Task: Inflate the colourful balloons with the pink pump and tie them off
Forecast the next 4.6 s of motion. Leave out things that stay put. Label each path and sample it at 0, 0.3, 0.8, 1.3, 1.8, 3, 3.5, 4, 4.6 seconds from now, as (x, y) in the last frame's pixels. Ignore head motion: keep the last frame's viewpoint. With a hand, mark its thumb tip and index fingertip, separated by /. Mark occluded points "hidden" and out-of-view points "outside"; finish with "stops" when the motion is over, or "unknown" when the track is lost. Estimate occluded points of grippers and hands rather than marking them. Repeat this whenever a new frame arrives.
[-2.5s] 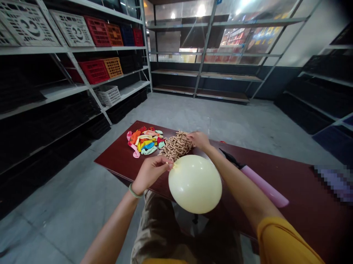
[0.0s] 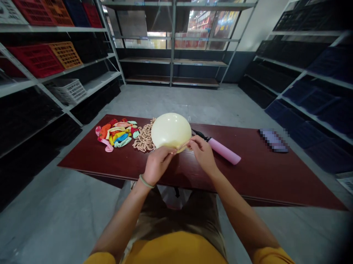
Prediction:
pale yellow balloon: (172, 132) (169, 136) (171, 141) stops
tan balloon tie: (182, 147) (181, 148) (174, 150) (174, 151) (173, 157) (170, 155) (168, 153) (163, 153) (162, 154)
left hand: (174, 153)/(176, 152) (174, 155)/(179, 148) (170, 154)/(172, 153) (174, 154)/(174, 159) (178, 158)/(176, 165) (171, 154)/(171, 158) (170, 154)/(170, 154) (168, 152)/(166, 155) (168, 155)/(166, 153)
right hand: (190, 142)/(189, 145) (188, 141)/(187, 145) (182, 148)/(179, 149) (177, 146)/(173, 148) (169, 149)/(169, 151) (174, 158)/(175, 160) (174, 153)/(172, 153) (172, 154)/(171, 156) (169, 155)/(169, 156)

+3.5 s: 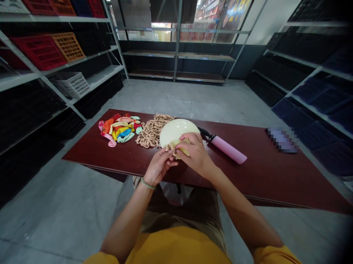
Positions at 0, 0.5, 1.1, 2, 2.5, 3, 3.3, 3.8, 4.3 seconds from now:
pale yellow balloon: (179, 137) (181, 138) (178, 138) (177, 138) (179, 128) (176, 113) (174, 109) (191, 106) hidden
tan balloon tie: (172, 150) (167, 150) (166, 151) (167, 148) (161, 136) (173, 139) (172, 138) (190, 122) hidden
left hand: (174, 151)/(174, 151) (172, 149)/(170, 152) (172, 152)/(170, 150) (167, 148)/(166, 146) (161, 137)/(158, 136) (177, 140)/(176, 140) (175, 138)/(175, 134) (139, 131)/(141, 129) (112, 140)/(113, 139)
right hand: (178, 150)/(177, 151) (176, 151)/(175, 153) (173, 153)/(173, 153) (182, 148)/(181, 149) (185, 143)/(186, 139) (187, 126)/(190, 119) (183, 121)/(192, 113) (186, 109)/(200, 99) (120, 140)/(119, 136)

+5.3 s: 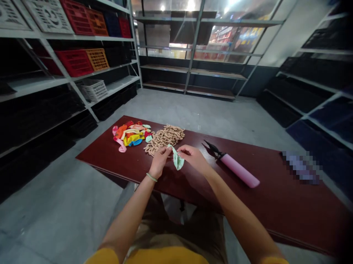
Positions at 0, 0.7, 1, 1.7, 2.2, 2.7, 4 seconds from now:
pale mint green balloon: (177, 159) (188, 157) (190, 161) (180, 148) (171, 144) (152, 139) (143, 129)
pink hand pump: (234, 166) (234, 166) (234, 166) (234, 166) (232, 163) (195, 166) (190, 174)
left hand: (171, 147)/(174, 152) (190, 154)/(190, 156) (192, 157)/(191, 156) (184, 150)/(186, 147) (177, 145)/(176, 140) (159, 138)/(160, 134) (153, 131)/(155, 136)
right hand: (179, 153)/(177, 152) (195, 155)/(193, 153) (196, 155)/(194, 155) (189, 160)/(185, 159) (227, 166)/(228, 153) (195, 170)/(192, 154) (194, 185)/(195, 168)

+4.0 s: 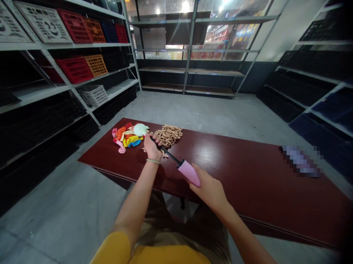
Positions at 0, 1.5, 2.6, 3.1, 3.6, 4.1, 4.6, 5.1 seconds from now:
pale mint green balloon: (141, 130) (151, 134) (161, 120) (161, 116) (160, 112) (166, 122) (171, 107) (157, 102)
pink hand pump: (188, 172) (192, 181) (184, 161) (191, 167) (194, 174) (185, 165) (194, 159) (199, 149)
left hand: (150, 132)/(152, 136) (159, 143)/(161, 147) (170, 125)/(172, 132) (172, 127)/(174, 133) (166, 122)/(168, 128) (170, 130)/(172, 135) (180, 122)/(182, 128) (166, 111)/(168, 116)
right hand: (192, 182)/(192, 165) (197, 192)/(195, 172) (185, 172)/(186, 161) (190, 176)/(190, 166) (195, 186)/(194, 172) (185, 174)/(186, 163) (192, 166)/(192, 159) (202, 158)/(203, 148)

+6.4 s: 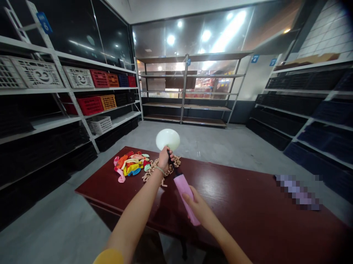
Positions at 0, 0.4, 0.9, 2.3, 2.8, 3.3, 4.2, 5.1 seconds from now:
pale mint green balloon: (168, 140) (163, 146) (157, 139) (162, 146) (163, 148) (161, 148) (178, 159) (174, 166)
pink hand pump: (183, 188) (187, 193) (192, 197) (191, 199) (185, 193) (206, 202) (218, 186) (215, 188)
left hand: (169, 146)/(169, 150) (169, 153)/(171, 158) (168, 146)/(169, 152) (167, 156)/(168, 161) (171, 162)/(173, 167) (165, 159)/(168, 162) (171, 176)/(172, 180) (163, 179)/(163, 187)
right hand: (185, 193)/(184, 188) (188, 196)/(186, 189) (193, 206)/(193, 192) (193, 211)/(193, 198) (186, 201)/(186, 192) (209, 212)/(210, 197) (216, 191)/(217, 179) (176, 183)/(168, 178)

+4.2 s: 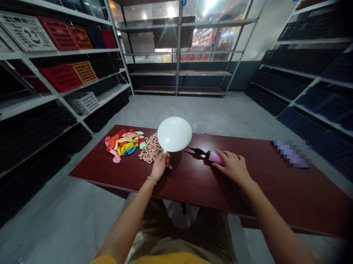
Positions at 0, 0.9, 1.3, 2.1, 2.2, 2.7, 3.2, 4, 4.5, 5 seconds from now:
pale mint green balloon: (175, 134) (171, 142) (128, 126) (178, 136) (188, 140) (186, 142) (177, 138) (193, 145) (189, 136) (185, 139)
tan balloon tie: hidden hidden (158, 164) (184, 166) (188, 168) (190, 166) (190, 165) (186, 164) (180, 147) (175, 148)
left hand: (168, 152)/(169, 156) (159, 157)/(160, 165) (134, 149)/(136, 156) (177, 158)/(177, 165) (182, 161)/(181, 168) (186, 164)/(185, 169) (177, 158)/(178, 162) (183, 168)/(184, 169) (170, 152)/(175, 148) (169, 152)/(173, 149)
right hand: (215, 162)/(216, 150) (173, 159)/(165, 155) (159, 160)/(161, 158) (190, 169)/(186, 166) (193, 171)/(190, 169) (197, 175)/(194, 173) (203, 170)/(199, 169) (191, 160)/(188, 161) (193, 147)/(184, 144) (181, 138)/(176, 137)

